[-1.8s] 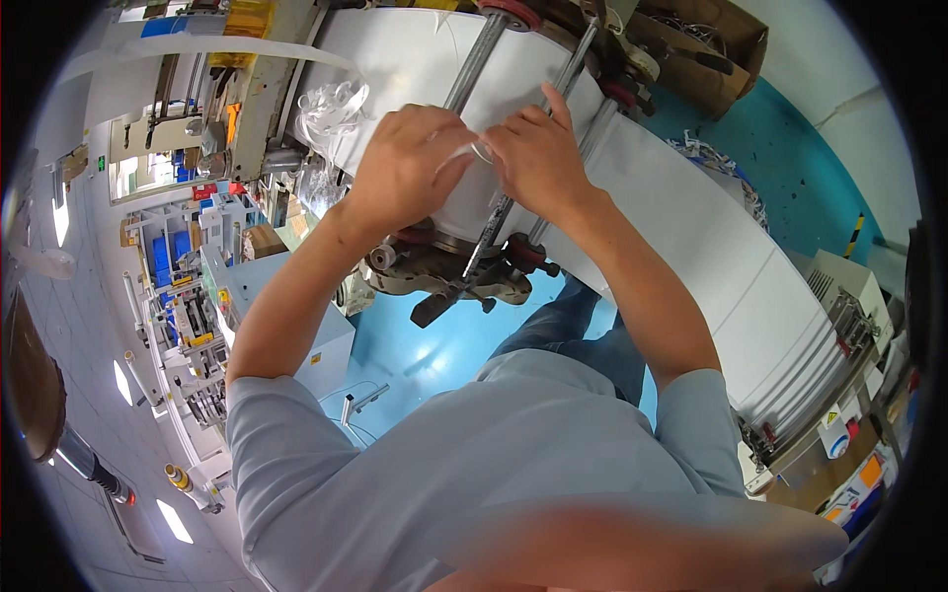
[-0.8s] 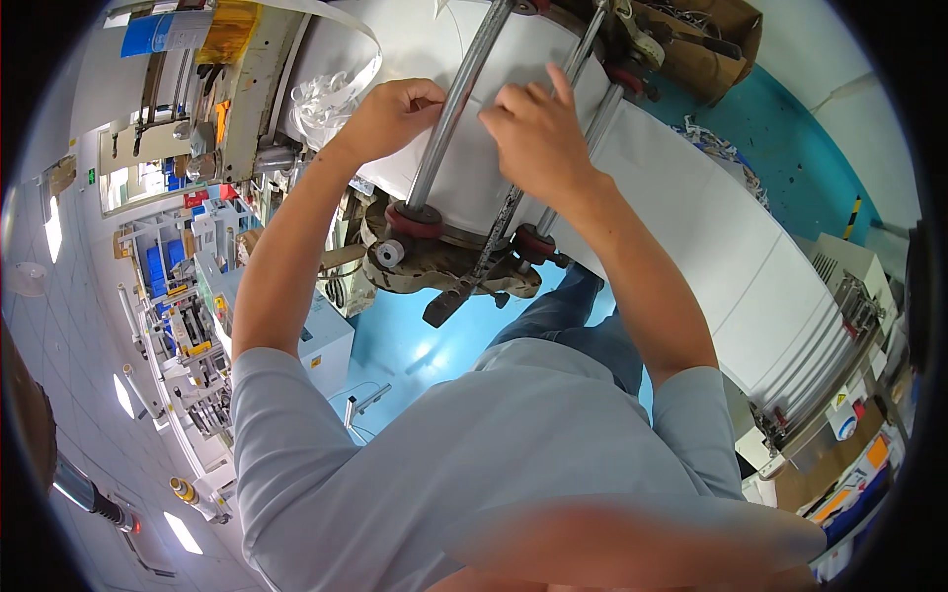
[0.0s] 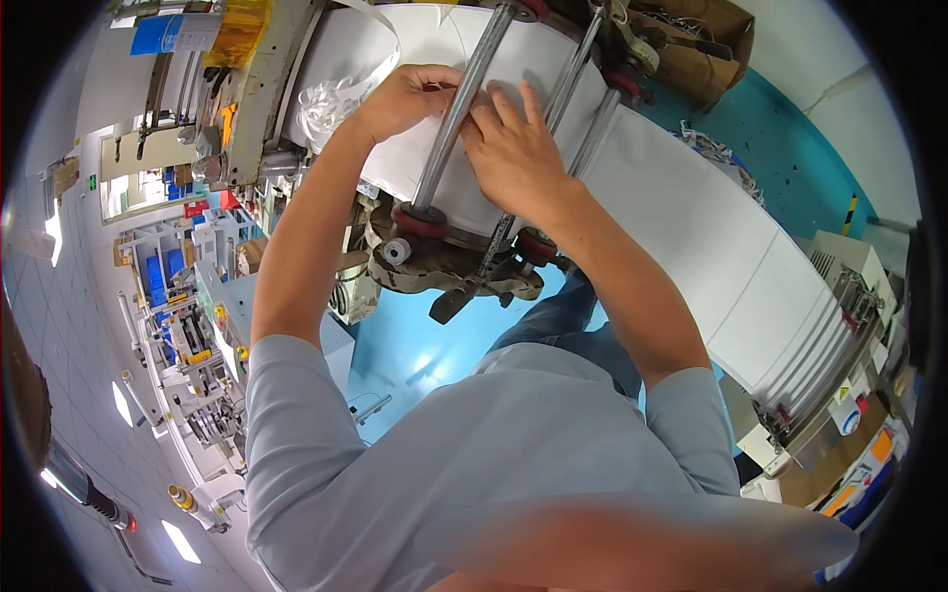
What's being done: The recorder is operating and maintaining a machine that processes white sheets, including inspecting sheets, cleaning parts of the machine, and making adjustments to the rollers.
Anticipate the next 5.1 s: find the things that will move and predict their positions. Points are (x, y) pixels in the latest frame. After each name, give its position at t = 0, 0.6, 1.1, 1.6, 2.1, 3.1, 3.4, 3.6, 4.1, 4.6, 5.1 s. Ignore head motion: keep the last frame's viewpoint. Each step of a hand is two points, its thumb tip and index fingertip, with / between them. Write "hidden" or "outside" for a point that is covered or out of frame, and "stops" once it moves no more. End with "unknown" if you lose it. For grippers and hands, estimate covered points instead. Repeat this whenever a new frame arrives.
long wide white sheet: (659, 200) (659, 200) (659, 200) (659, 200) (659, 200) (648, 226) (640, 212) (645, 210) (646, 210) (633, 213) (633, 213)
left hand: (458, 95)/(475, 87) (371, 90)/(380, 72) (321, 99)/(322, 94) (308, 94)/(320, 87) (306, 103)/(320, 101) (318, 129)/(321, 124) (322, 158)/(323, 139) (332, 174)/(335, 144) (336, 149)/(332, 133) (374, 105)/(363, 93) (618, 212)/(645, 194)
right hand: (478, 143)/(470, 116) (480, 166)/(473, 152) (513, 223)/(505, 212) (527, 253)/(523, 233) (581, 273)/(581, 260) (617, 297)/(619, 294) (621, 296)/(621, 291) (619, 301)/(620, 293) (626, 319)/(629, 303) (669, 234)/(671, 219) (750, 338)/(756, 331)

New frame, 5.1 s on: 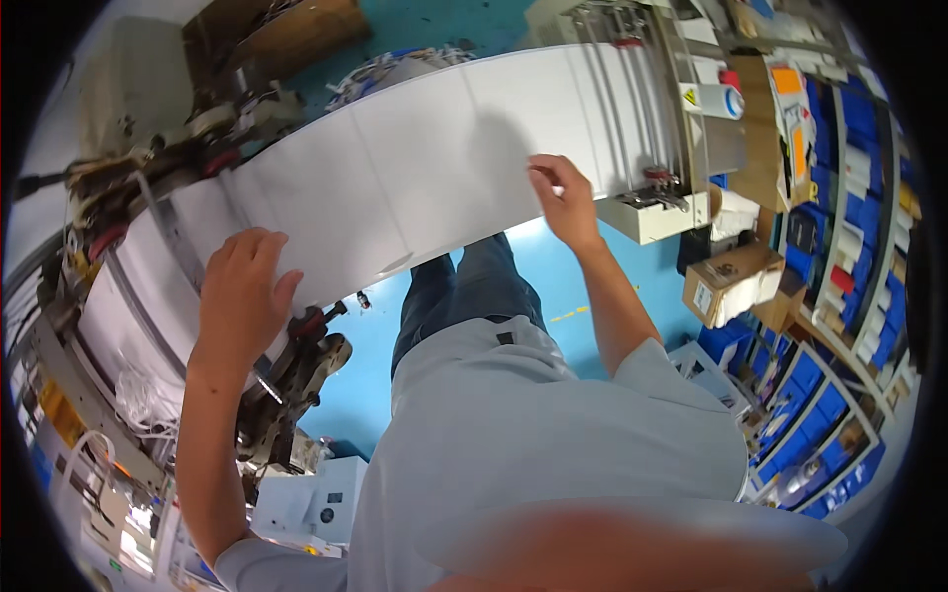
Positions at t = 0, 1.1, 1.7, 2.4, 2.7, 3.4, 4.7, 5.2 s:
long wide white sheet: (378, 185) (376, 171) (376, 182) (372, 185) (375, 186) (377, 179) (372, 197) (364, 206)
left hand: (285, 273)/(281, 239) (225, 256)/(212, 229) (229, 256)/(213, 215) (229, 255)/(214, 219) (228, 254)/(215, 219) (225, 237)/(216, 212) (229, 242)/(217, 221) (236, 255)/(224, 219)
right hand: (534, 173)/(532, 162) (267, 216)/(248, 187) (260, 235)/(243, 202) (259, 230)/(232, 205) (251, 231)/(226, 205) (247, 224)/(219, 194) unknown

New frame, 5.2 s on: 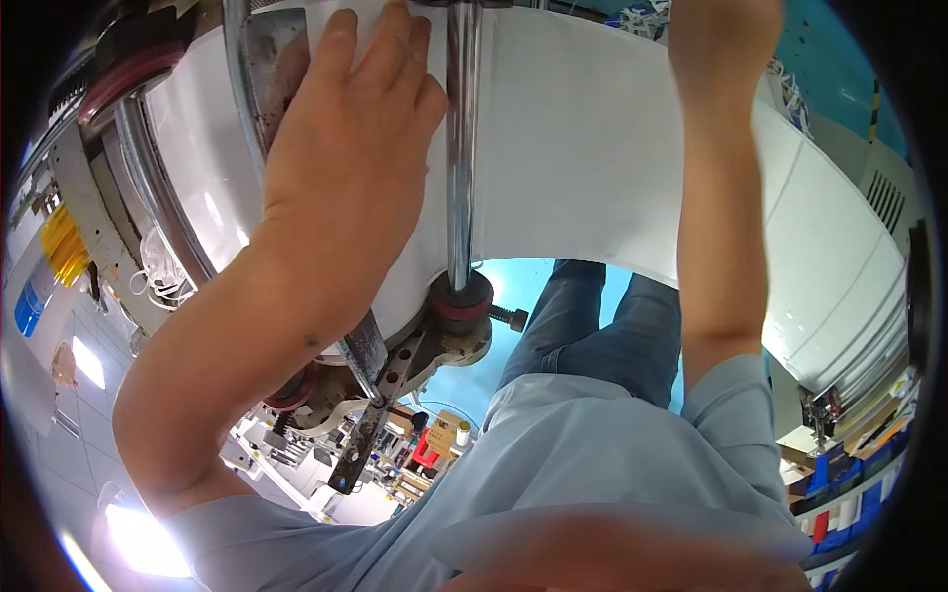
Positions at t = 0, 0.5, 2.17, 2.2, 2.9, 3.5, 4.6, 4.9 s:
long wide white sheet: (585, 141) (629, 142) (632, 154) (635, 157) (630, 155) (629, 162) (618, 128) (618, 121)
left hand: (406, 160)/(416, 89) (399, 162)/(423, 92) (397, 156)/(403, 85) (398, 156)/(403, 86) (397, 149)/(394, 85) (398, 143)/(398, 77) (399, 150)/(396, 91) (401, 152)/(399, 90)
right hand: outside (454, 117)/(440, 61) (438, 31)/outside (438, 30)/outside (429, 27)/outside (425, 34)/outside (457, 21)/(423, 60) (455, 15)/(420, 58)

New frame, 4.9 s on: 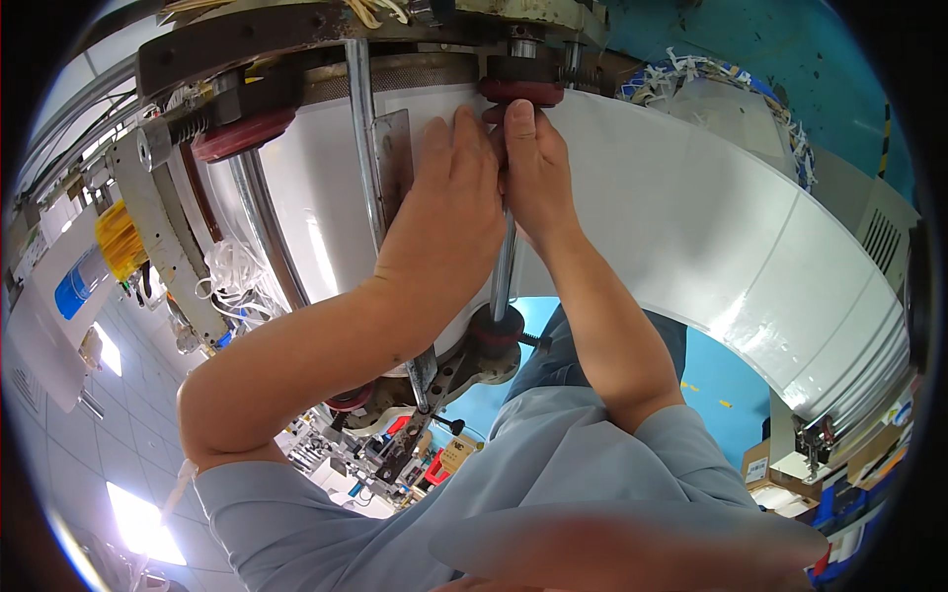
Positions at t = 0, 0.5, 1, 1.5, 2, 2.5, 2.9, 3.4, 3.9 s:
long wide white sheet: (637, 204) (639, 201) (645, 203) (628, 193) (642, 204) (599, 255) (608, 302) (594, 288) (603, 276)
left hand: (469, 209)/(469, 156) (468, 209)/(470, 157) (470, 206)/(475, 152) (469, 212)/(472, 158) (472, 206)/(469, 158) (481, 193)/(472, 171) (485, 300)/(473, 285) (461, 314)/(464, 303) (463, 300)/(467, 291)
right hand: (519, 99)/(486, 127) (511, 97)/(492, 134) (494, 127)/(550, 81) (495, 114)/(536, 59) (496, 113)/(529, 64) (543, 303)/(535, 285) (545, 290)/(527, 272) (528, 289)/(509, 274) (501, 270)/(497, 260)

